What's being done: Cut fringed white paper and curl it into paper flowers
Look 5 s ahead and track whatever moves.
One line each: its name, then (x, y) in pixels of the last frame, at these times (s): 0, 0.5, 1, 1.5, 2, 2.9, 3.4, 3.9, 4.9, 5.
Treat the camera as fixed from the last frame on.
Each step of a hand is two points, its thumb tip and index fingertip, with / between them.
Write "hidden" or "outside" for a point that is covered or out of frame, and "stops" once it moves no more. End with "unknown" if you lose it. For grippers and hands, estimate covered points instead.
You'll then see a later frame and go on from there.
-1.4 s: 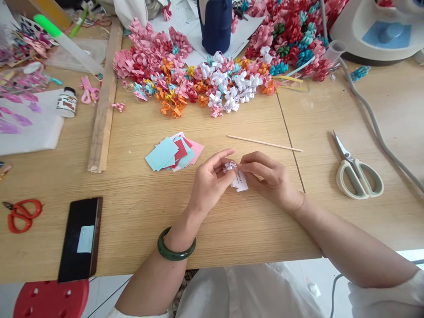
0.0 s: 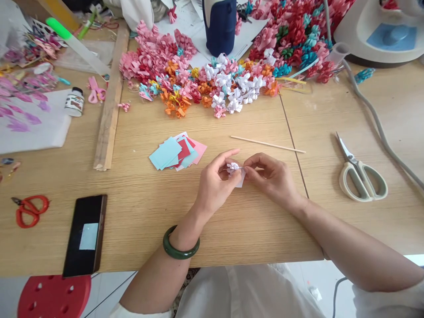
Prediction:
white fringed paper flower: (237, 171) (238, 172) (237, 174) (236, 172) (238, 172) (238, 171) (239, 170) (239, 173) (237, 176) (239, 181)
left hand: (242, 170)/(239, 151) (242, 171)/(241, 152) (241, 167)/(236, 150) (240, 168)/(236, 149) (239, 167)/(235, 146) (245, 169)/(236, 143) (240, 169)/(243, 151) (240, 170)/(239, 149) stops
right hand: (243, 168)/(245, 170) (246, 170)/(246, 171) (250, 172)/(237, 173) (242, 167)/(245, 170) (242, 165)/(247, 169) (241, 165)/(248, 170) (241, 165)/(249, 169) (241, 167)/(247, 170) (247, 171)/(241, 177) (245, 173)/(241, 178)

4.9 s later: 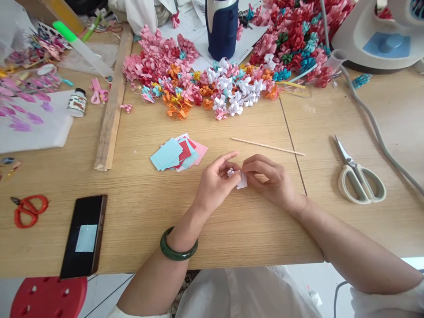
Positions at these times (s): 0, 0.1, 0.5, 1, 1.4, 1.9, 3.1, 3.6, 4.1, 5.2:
left hand: (240, 174)/(238, 153) (239, 172)/(237, 153) (239, 172)/(243, 162) (239, 171)/(240, 159) (240, 172)/(237, 151) (240, 171)/(243, 161) (240, 171)/(236, 154) (241, 173)/(240, 155) (241, 169)/(234, 152) (235, 166)/(240, 153)
right hand: (247, 173)/(242, 178) (246, 174)/(241, 179) (247, 172)/(242, 178) (247, 171)/(241, 177) (241, 171)/(244, 173) (242, 169)/(248, 169) (249, 174)/(241, 180) (247, 170)/(245, 173) (242, 170)/(246, 172) (244, 170)/(251, 170)

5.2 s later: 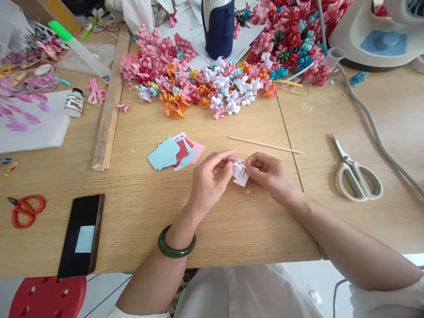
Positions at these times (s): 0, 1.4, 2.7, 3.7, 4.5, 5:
left hand: (232, 165)/(237, 151) (237, 164)/(232, 150) (228, 169)/(243, 161) (240, 170)/(241, 166) (239, 168)/(238, 170) (241, 170)/(243, 161)
right hand: (241, 168)/(248, 169) (243, 171)/(236, 173) (240, 165)/(250, 171) (239, 167)/(243, 170) stops

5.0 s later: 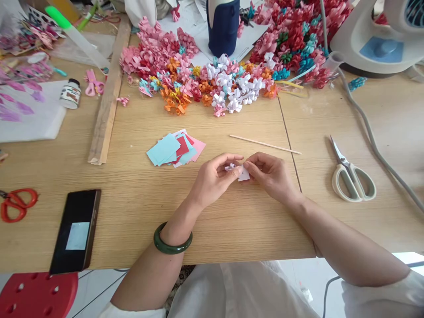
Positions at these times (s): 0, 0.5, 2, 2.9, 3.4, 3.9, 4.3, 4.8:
white fringed paper flower: (240, 172) (240, 167) (232, 166) (233, 168) (233, 169) (233, 169) (232, 170) (234, 166)
left hand: (242, 168)/(244, 160) (234, 166)/(239, 153) (238, 166)/(234, 149) (237, 167)/(236, 150) (236, 169)/(239, 156) (235, 167)/(237, 155) (238, 170)/(241, 155) (244, 169)/(242, 150)
right hand: (239, 163)/(246, 169) (243, 158)/(249, 167) (246, 169)/(240, 175) (241, 166)/(245, 168) (242, 168)/(240, 168) (241, 171)/(239, 174) (238, 167)/(244, 170) (241, 162)/(247, 166)

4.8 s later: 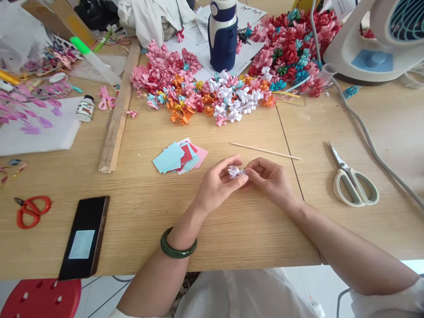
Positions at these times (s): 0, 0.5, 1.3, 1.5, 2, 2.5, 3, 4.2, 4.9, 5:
left hand: (245, 176)/(242, 157) (238, 174)/(241, 165) (239, 177)/(243, 167) (237, 177)/(241, 168) (238, 175)/(239, 165) (237, 175)/(242, 165) (238, 176)/(242, 164) (235, 175)/(243, 158) (246, 169)/(255, 171) (242, 166)/(247, 169)
right hand: (242, 169)/(248, 173) (240, 172)/(245, 173) (242, 175)/(242, 178) (244, 176)/(242, 180) (241, 179)/(238, 180) (237, 176)/(245, 178) (239, 175)/(244, 174) (240, 175)/(242, 177) (238, 183)/(236, 182) (237, 187)/(240, 187)

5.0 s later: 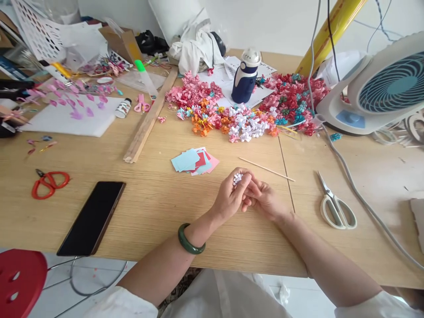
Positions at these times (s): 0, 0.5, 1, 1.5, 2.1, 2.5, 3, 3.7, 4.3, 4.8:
white fringed paper flower: (237, 178) (230, 185) (248, 175) (251, 175) (251, 172) (247, 174) (251, 175) (254, 178) (253, 172) (246, 175)
left hand: (252, 174)/(253, 178) (211, 146)/(217, 160) (247, 176)/(252, 173) (245, 172)/(247, 168) (242, 170)/(243, 170) (243, 175)/(245, 176) (246, 175)/(251, 165) (248, 176)/(251, 168) (238, 167)/(243, 163) (245, 178)/(246, 166)
right hand: (244, 190)/(244, 193) (239, 189)/(242, 193) (249, 177)/(250, 178) (253, 177)/(252, 177) (254, 174)/(254, 175) (250, 178)/(251, 178) (253, 178)/(251, 178) (254, 183)/(253, 183) (256, 174)/(254, 174) (254, 177)/(252, 178)

